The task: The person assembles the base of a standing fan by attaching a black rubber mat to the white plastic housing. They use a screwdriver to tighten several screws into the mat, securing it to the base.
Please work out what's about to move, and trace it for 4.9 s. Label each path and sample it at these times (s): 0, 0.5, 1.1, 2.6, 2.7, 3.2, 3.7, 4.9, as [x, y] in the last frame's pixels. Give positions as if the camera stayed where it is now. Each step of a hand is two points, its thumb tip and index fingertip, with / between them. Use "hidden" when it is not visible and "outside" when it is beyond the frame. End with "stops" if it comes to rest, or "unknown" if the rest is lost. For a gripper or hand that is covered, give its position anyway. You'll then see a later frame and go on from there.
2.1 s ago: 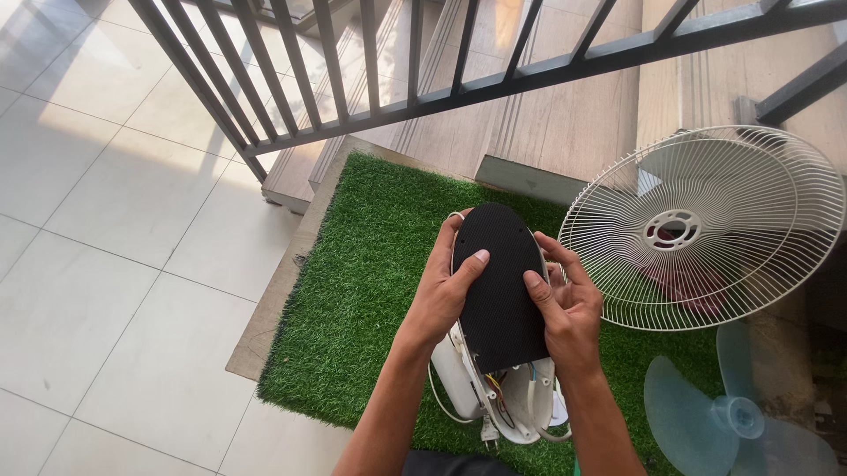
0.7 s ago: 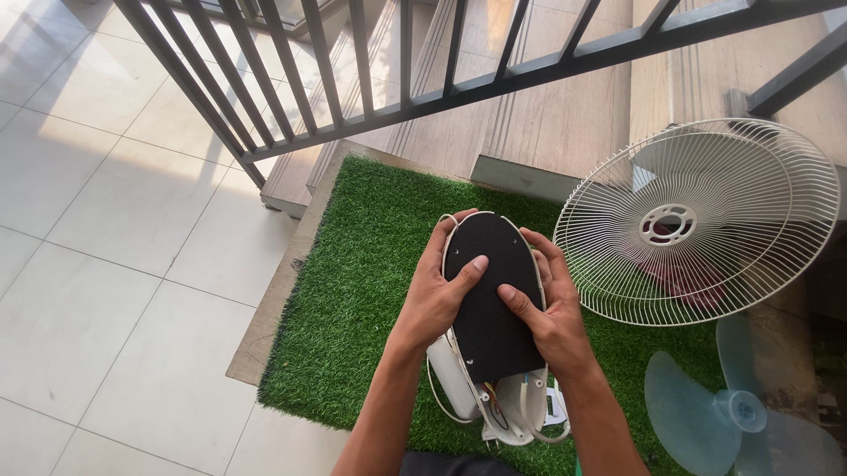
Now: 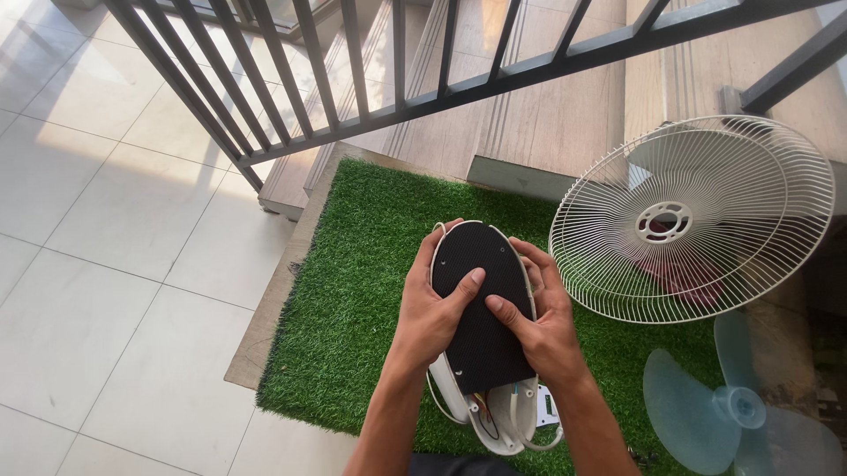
white plastic fan base housing: [487, 340] [489, 341] [472, 329] [464, 332] [468, 330] [463, 331] [493, 342] [486, 362]
black rubber base mat: [483, 307] [486, 312] [467, 307] [460, 314] [462, 312] [458, 315] [489, 323] [485, 342]
screw with black rubber foot: hidden hidden hidden hidden hidden [627, 451] [641, 432] [513, 288]
left hand: [484, 274]/[461, 225] [493, 282]/[473, 231] [474, 276]/[449, 232] [468, 283]/[441, 236] [470, 281]/[443, 233] [467, 284]/[436, 235] [490, 292]/[462, 243] [491, 313]/[468, 260]
right hand: [489, 302]/[511, 245] [494, 309]/[517, 248] outside outside outside [624, 456]/[637, 452] [637, 433]/[643, 424] [516, 302]/[521, 280]

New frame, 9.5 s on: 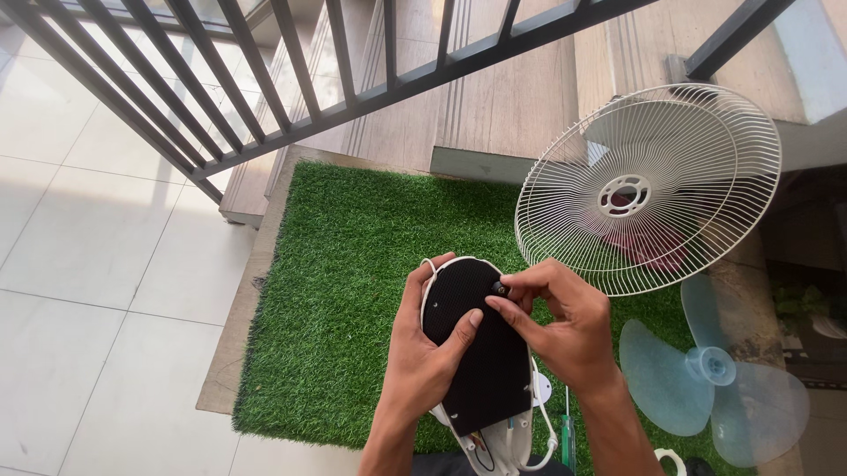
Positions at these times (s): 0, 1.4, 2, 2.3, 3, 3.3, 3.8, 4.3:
green-handled screwdriver: [568, 420] [568, 420] [568, 420] [568, 420] [695, 399] [663, 388] [646, 393] [627, 363]
right hand: [497, 306]/[505, 275] [499, 297]/[506, 287] [602, 301]/[605, 281] [568, 428]/[584, 412] [733, 436]/[730, 390] [698, 419]/[696, 374] [672, 428]/[681, 382] [647, 413]/[670, 369]

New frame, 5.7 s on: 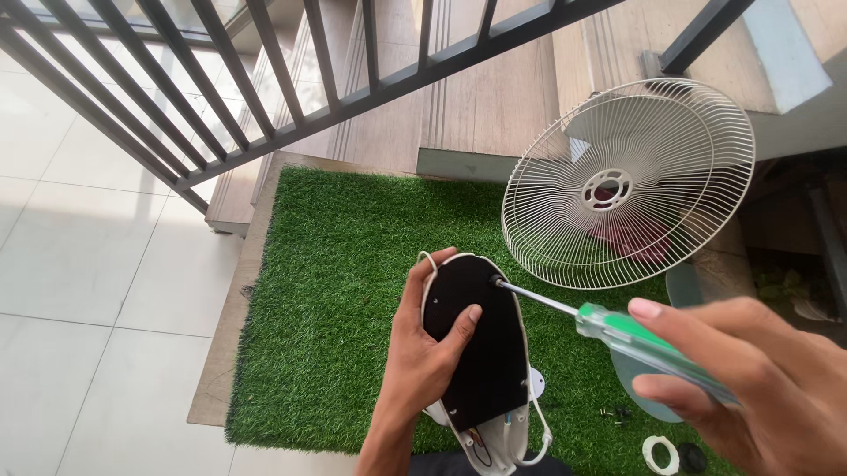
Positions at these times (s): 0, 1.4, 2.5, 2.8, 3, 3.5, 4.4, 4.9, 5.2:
right hand: [636, 384]/[649, 307] [630, 372]/[644, 315] [646, 392]/[625, 352] [645, 364]/[646, 316] [639, 368]/[635, 320] [621, 369]/[623, 317] [678, 397]/[630, 321] [628, 352]/[625, 312] [666, 368]/[624, 313]

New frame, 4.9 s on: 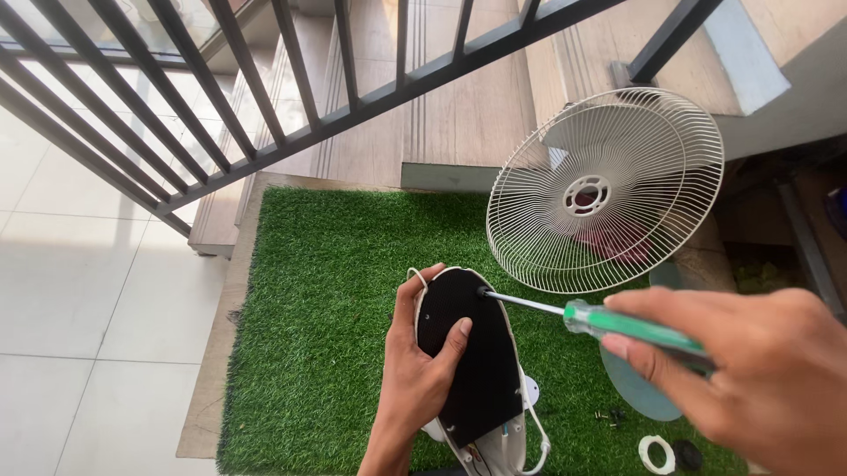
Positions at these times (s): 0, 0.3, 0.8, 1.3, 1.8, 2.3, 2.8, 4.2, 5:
white plastic fan base housing: [471, 374] [473, 376] [477, 379] [474, 372] [469, 350] [465, 355] [498, 360] [478, 378] [480, 377]
black rubber base mat: [468, 356] [471, 357] [475, 362] [471, 351] [463, 338] [458, 344] [492, 341] [478, 347] [482, 347]
screw with black rubber foot: [482, 291] [485, 294] [488, 297] [487, 289] [473, 282] [465, 289] [502, 283] hidden hidden
screw with black rubber foot: hidden hidden hidden hidden hidden [607, 423] [604, 362] [447, 305] [450, 305]
green-handled screwdriver: [596, 323] [592, 331] [584, 337] [761, 283] [676, 437] [615, 428] [671, 384] [495, 324] [507, 322]
left hand: [471, 324]/[442, 273] [470, 324]/[441, 273] [475, 325]/[450, 274] [468, 316]/[439, 265] [463, 315]/[420, 260] [463, 318]/[414, 263] [485, 315]/[443, 268] [470, 322]/[445, 263] [474, 319]/[448, 263]
right hand: [624, 361]/[619, 320] [662, 375]/[618, 321] [617, 388]/[610, 319] [732, 314]/[710, 277] [644, 439]/[639, 431] [608, 431]/[615, 426] [608, 371]/[611, 365] [450, 317]/[450, 292] [458, 315]/[454, 298]

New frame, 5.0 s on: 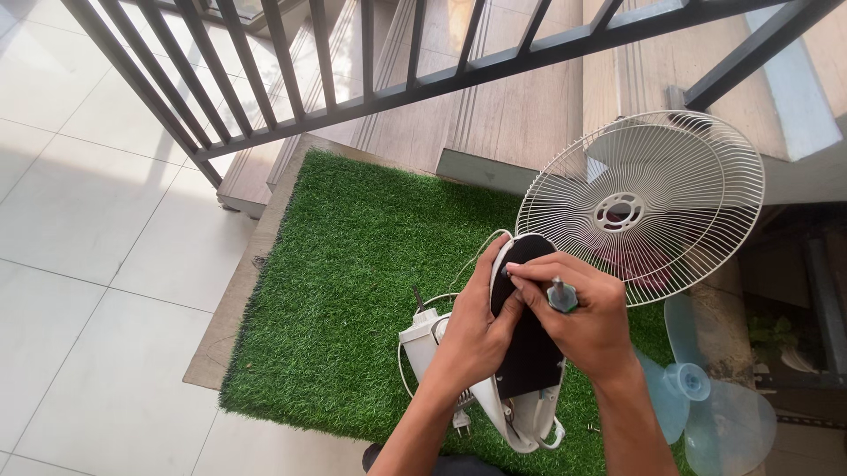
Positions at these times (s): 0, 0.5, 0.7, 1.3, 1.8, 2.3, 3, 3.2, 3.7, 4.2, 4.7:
green-handled screwdriver: [561, 295] [546, 282] [574, 281] [637, 318] [635, 317] [629, 313] [606, 282] [583, 257] [584, 268] [587, 270] [577, 278]
right hand: [513, 282]/[513, 265] [512, 275]/[527, 270] [536, 310]/[552, 262] [660, 356]/[649, 312] [657, 354]/[645, 313] [651, 350]/[627, 298] [656, 320]/[613, 277] [604, 274]/[584, 220] [625, 306]/[599, 245] [622, 317]/[599, 253] [611, 328]/[594, 276]

